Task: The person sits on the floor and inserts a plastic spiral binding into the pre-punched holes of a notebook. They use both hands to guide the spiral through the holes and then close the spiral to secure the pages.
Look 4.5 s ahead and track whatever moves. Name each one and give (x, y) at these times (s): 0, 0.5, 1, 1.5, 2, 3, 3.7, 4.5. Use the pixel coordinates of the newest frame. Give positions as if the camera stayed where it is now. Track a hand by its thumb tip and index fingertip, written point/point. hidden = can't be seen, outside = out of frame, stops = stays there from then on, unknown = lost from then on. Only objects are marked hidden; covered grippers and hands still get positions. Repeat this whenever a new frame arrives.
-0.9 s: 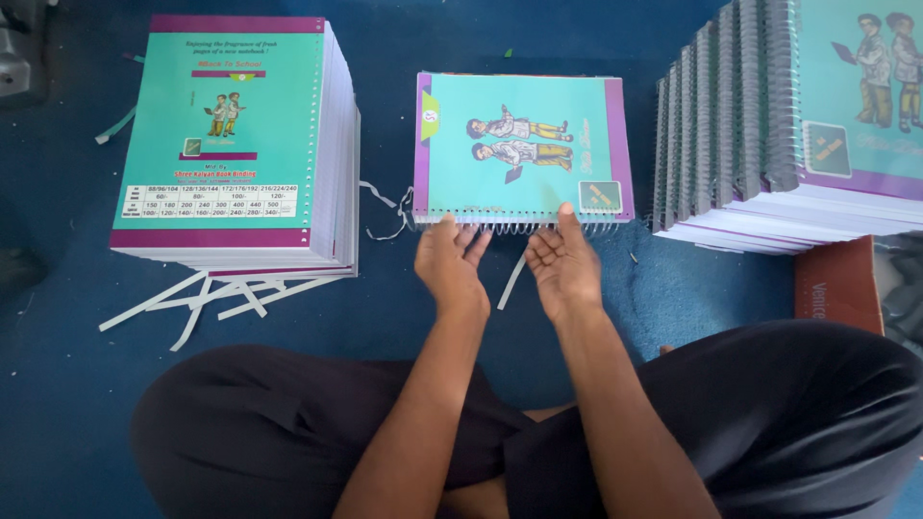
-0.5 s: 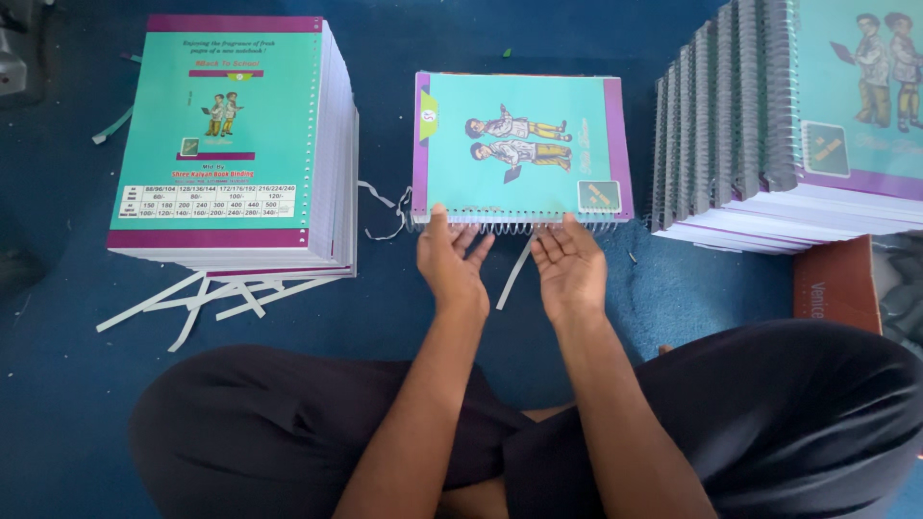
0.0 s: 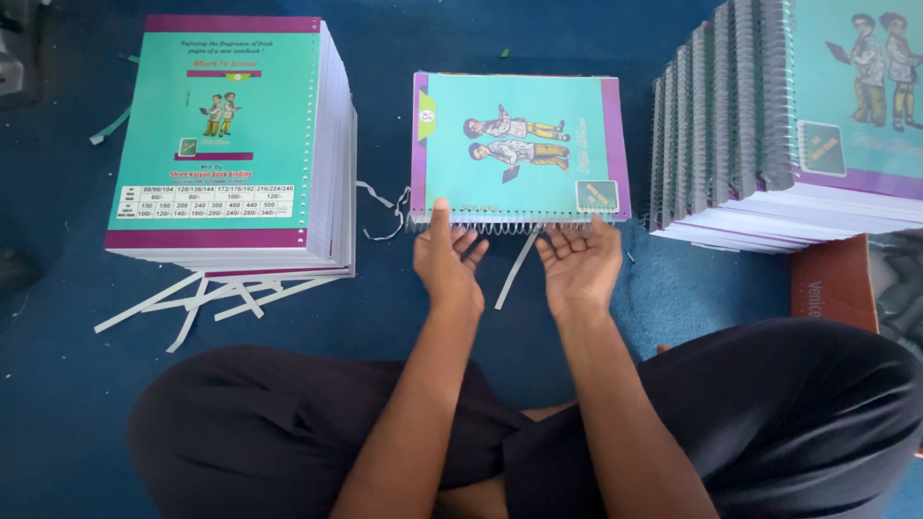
left hand: (440, 205)/(448, 226) (447, 205)/(450, 227) (445, 205)/(451, 228) (443, 210)/(451, 208) (485, 213)/(476, 217) (476, 209)/(473, 217) (465, 209)/(467, 219) (447, 213)/(460, 212)
right hand: (599, 217)/(576, 217) (609, 210)/(581, 218) (614, 226)/(612, 219) (622, 214)/(603, 221) (605, 213)/(583, 213) (555, 219)/(558, 209) (551, 219)/(553, 213) (568, 213)/(561, 217)

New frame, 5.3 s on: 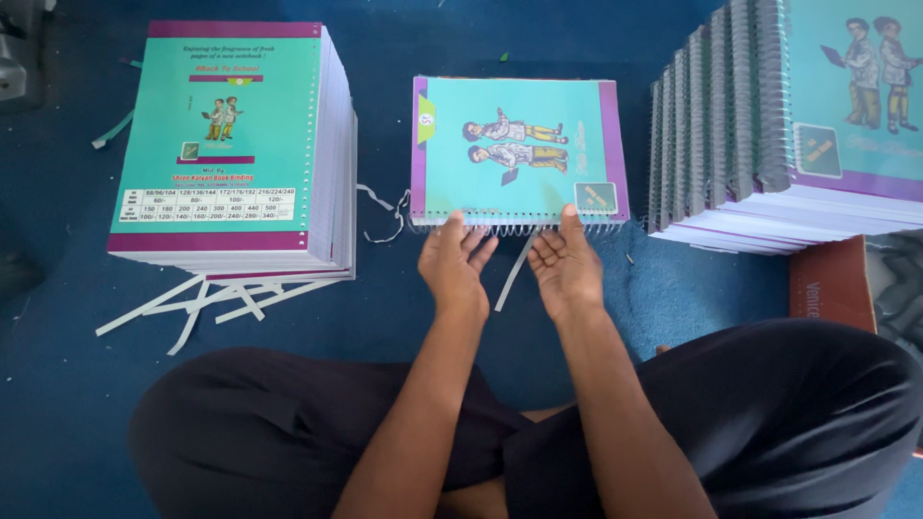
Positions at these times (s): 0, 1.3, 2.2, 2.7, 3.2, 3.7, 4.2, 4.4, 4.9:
left hand: (455, 213)/(462, 217) (484, 213)/(485, 222) (450, 217)/(455, 211) (440, 207)/(444, 227) (441, 209)/(444, 228) (445, 207)/(447, 226) (477, 210)/(473, 222) (464, 210)/(472, 215) (461, 217)/(455, 208)
right hand: (573, 208)/(557, 222) (611, 234)/(609, 227) (630, 216)/(604, 221) (629, 221)/(608, 219) (634, 220)/(607, 216) (616, 213)/(592, 213) (607, 211)/(582, 216) (597, 214)/(576, 214) (607, 208)/(595, 213)

